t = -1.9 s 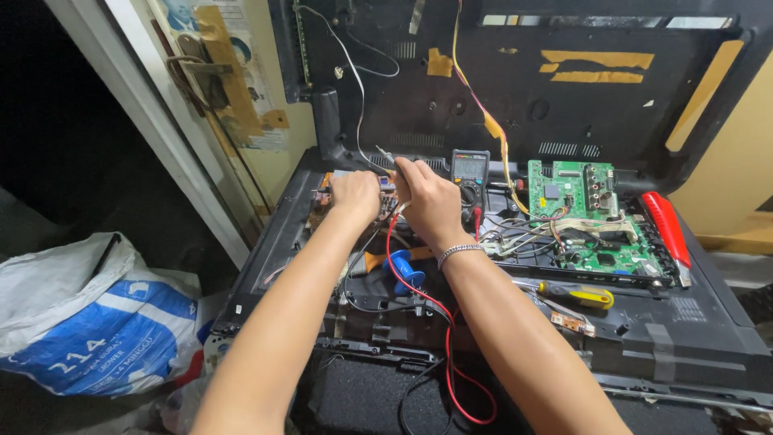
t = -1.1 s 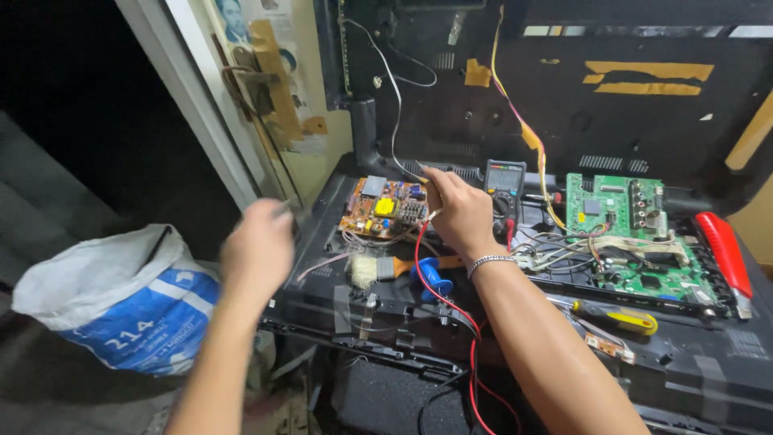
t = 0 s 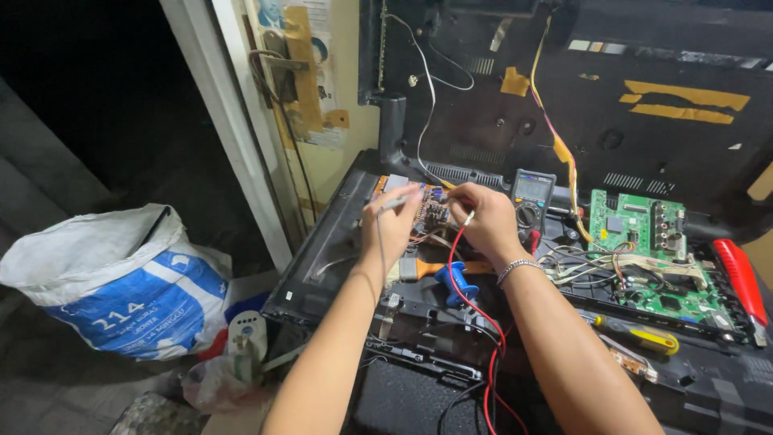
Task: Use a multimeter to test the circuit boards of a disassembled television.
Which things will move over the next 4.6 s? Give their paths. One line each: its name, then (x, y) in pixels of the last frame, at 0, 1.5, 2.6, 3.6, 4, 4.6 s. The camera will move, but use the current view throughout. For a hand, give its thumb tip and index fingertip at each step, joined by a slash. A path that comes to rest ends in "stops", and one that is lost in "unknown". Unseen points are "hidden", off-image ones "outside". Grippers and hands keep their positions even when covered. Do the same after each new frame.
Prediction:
gray multimeter probe with black lead: (395, 203) (409, 210) (408, 207) (405, 205) (404, 206) (399, 200)
left hand: (422, 196)/(422, 190) (430, 209)/(427, 208) (421, 209)/(421, 204) stops

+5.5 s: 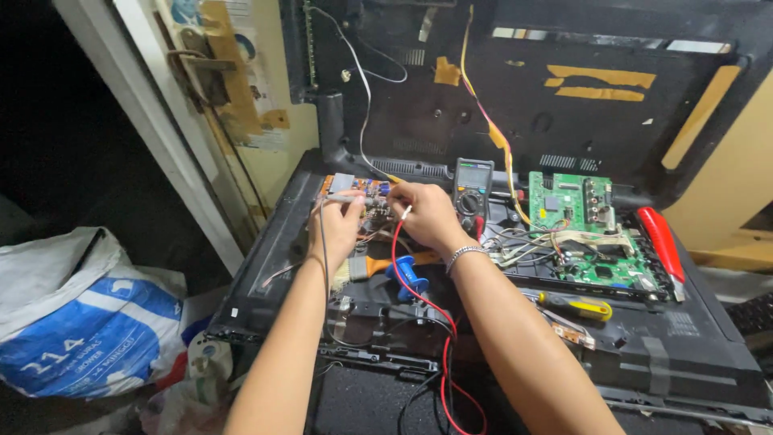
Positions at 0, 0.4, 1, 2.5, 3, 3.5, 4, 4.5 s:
right hand: (393, 206)/(391, 200) (388, 207)/(388, 201) (385, 207)/(386, 202) (393, 192)/(391, 190) stops

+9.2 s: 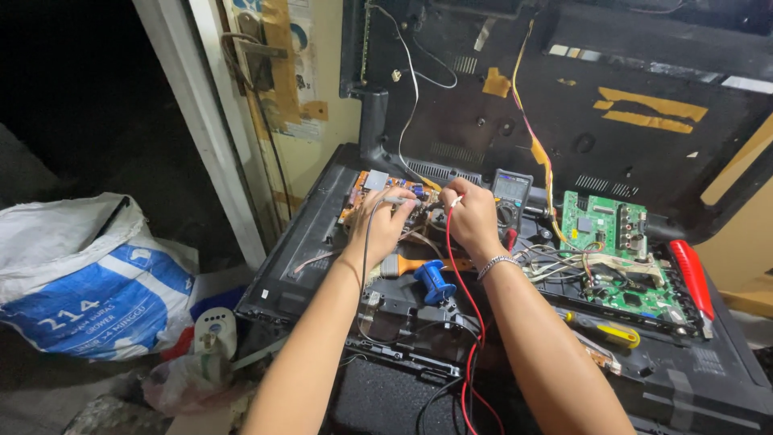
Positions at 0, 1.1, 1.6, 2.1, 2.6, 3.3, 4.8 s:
gray multimeter probe with black lead: (396, 201) (355, 218) (428, 196) (538, 270) (546, 267) (505, 240) (501, 245)
red multimeter probe with red lead: (453, 197) (646, 235) (663, 285) (609, 283) (665, 281) (637, 268) (601, 295)
left hand: (411, 201)/(413, 200) (381, 205)/(379, 204) (445, 186)/(449, 177) (564, 264)/(567, 258) (573, 262)/(575, 257) (527, 231)/(532, 232) (522, 234)/(526, 232)
right hand: (445, 192)/(441, 198) (627, 205)/(621, 205) (649, 251)/(643, 249) (601, 256)/(594, 258) (654, 243)/(641, 237) (633, 242)/(618, 231) (583, 256)/(583, 241)

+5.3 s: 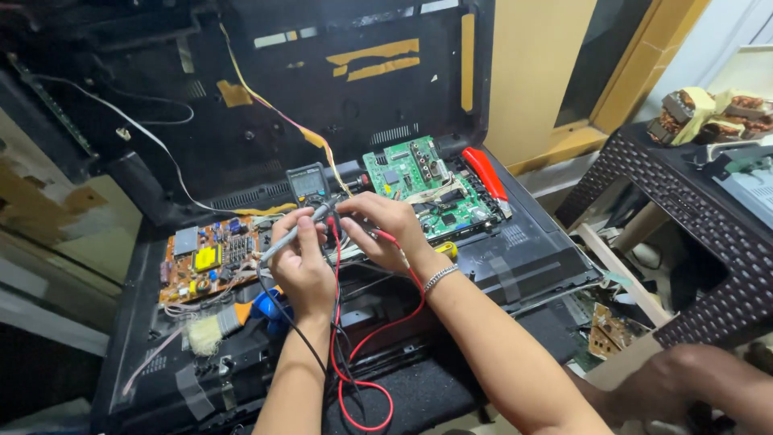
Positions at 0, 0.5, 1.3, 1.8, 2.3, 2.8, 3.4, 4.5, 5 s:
gray multimeter probe with black lead: (290, 237) (293, 239) (383, 204) (420, 206) (414, 206) (424, 214) (427, 213) (425, 213) (419, 211)
red multimeter probe with red lead: (378, 233) (389, 203) (494, 172) (489, 182) (477, 185) (477, 187) (478, 188) (482, 185) (476, 194)
left hand: (302, 218)/(313, 211) (305, 224)/(313, 215) (408, 207)/(411, 195) (440, 204)/(433, 202) (431, 201)/(427, 207) (440, 214)/(433, 214) (440, 214)/(435, 212) (438, 213)/(435, 212) (433, 211)/(427, 212)
right hand: (343, 216)/(335, 209) (363, 182)/(361, 175) (481, 171)/(481, 163) (468, 186)/(465, 202) (464, 192)/(460, 202) (464, 193)/(460, 204) (464, 191)/(460, 202) (469, 189)/(463, 199) (458, 197)/(455, 202)

